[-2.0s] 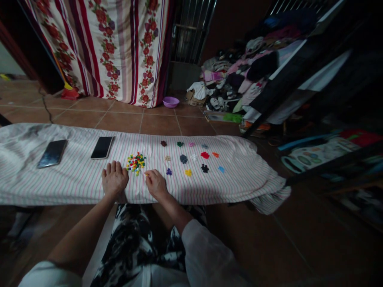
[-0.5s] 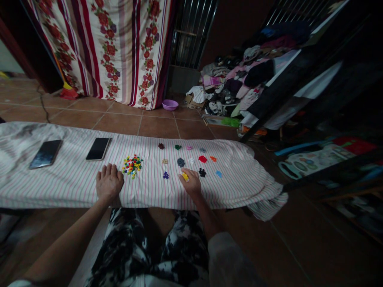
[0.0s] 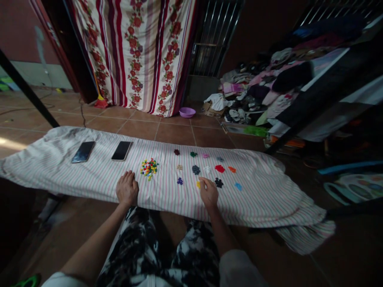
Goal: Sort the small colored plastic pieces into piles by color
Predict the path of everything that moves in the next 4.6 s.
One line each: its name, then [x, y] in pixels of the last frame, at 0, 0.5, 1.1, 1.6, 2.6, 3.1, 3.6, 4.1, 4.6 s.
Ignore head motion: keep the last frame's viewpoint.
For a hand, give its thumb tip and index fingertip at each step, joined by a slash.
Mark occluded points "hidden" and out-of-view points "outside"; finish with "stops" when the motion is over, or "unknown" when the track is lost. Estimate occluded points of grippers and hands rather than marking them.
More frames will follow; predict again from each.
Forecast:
small red plastic piece: hidden hidden hidden hidden hidden [146, 167] [197, 158] [219, 166] [218, 167]
left hand: [133, 180]/[135, 174] [136, 180]/[137, 175] [149, 167]/[148, 167] [148, 169]/[148, 169] [148, 169]/[148, 169] [145, 167]/[144, 168] [198, 160]/[196, 161] [218, 163]/[216, 164] [218, 164]/[216, 166]
right hand: [202, 181]/[198, 179] [202, 180]/[198, 179] [202, 180]/[198, 180] [203, 181]/[198, 181] [258, 193]/[258, 189] [259, 194]/[260, 192] stops

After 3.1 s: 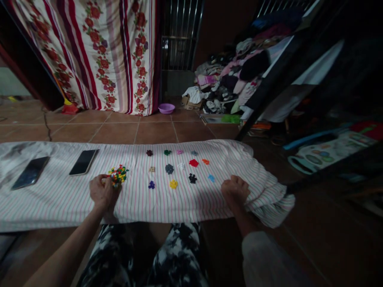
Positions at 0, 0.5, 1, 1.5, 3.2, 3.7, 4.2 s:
small red plastic piece: [110, 176] [166, 156] [191, 160] [190, 161] hidden hidden hidden
left hand: [108, 177]/[108, 178] [167, 158]/[166, 159] [190, 157]/[189, 159] [190, 158]/[189, 160] [105, 234]/[111, 225] [93, 190]/[92, 177] [94, 184]/[95, 177]
right hand: [229, 182]/[230, 179] [230, 182]/[231, 178] [231, 182]/[231, 178] [230, 181]/[231, 178] [230, 183]/[230, 177] [176, 170]/[174, 166] [124, 173]/[117, 173]

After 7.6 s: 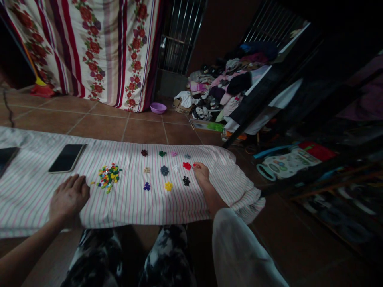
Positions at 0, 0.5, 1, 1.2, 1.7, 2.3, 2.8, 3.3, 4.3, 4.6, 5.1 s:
right hand: [194, 167]/[193, 164] [188, 165]/[188, 163] [188, 165]/[189, 162] [190, 164]/[190, 162] [152, 166]/[148, 165] [111, 177]/[100, 176] [120, 170]/[110, 167] [114, 166]/[110, 166] [114, 165]/[110, 161] [113, 165]/[109, 161] [119, 162]/[114, 163]

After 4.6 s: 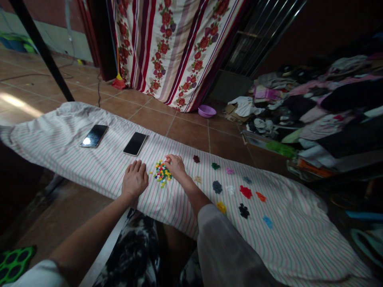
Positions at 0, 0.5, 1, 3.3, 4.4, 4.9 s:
small orange plastic piece: [167, 159] [169, 160] [181, 164] [255, 197] hidden hidden
right hand: [168, 163]/[164, 158] [174, 162]/[169, 161] [182, 164]/[180, 164] [252, 204]/[252, 194] [256, 201]/[256, 195] [191, 177]/[184, 174]

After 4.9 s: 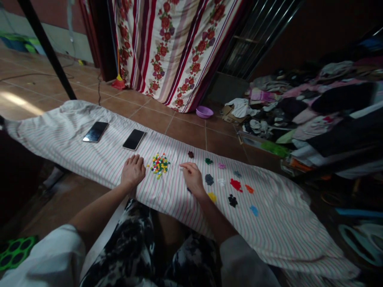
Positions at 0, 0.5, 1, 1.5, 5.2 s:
right hand: [185, 169]/[179, 166] [160, 162]/[156, 163] [159, 162]/[158, 162] [161, 160]/[159, 160] unknown

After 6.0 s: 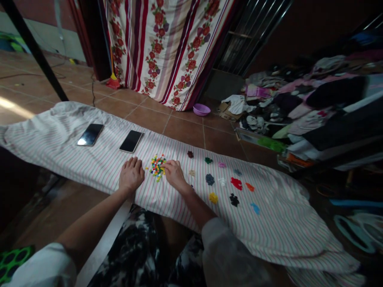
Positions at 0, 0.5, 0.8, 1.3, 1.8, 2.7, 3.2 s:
small red plastic piece: hidden hidden hidden [157, 160] [167, 162] [217, 180] [244, 188]
right hand: [166, 168]/[159, 168] [157, 162]/[156, 165] [156, 163]/[156, 164] [159, 163]/[157, 163] [168, 164]/[167, 163] [219, 183]/[217, 180] [243, 191]/[241, 188]

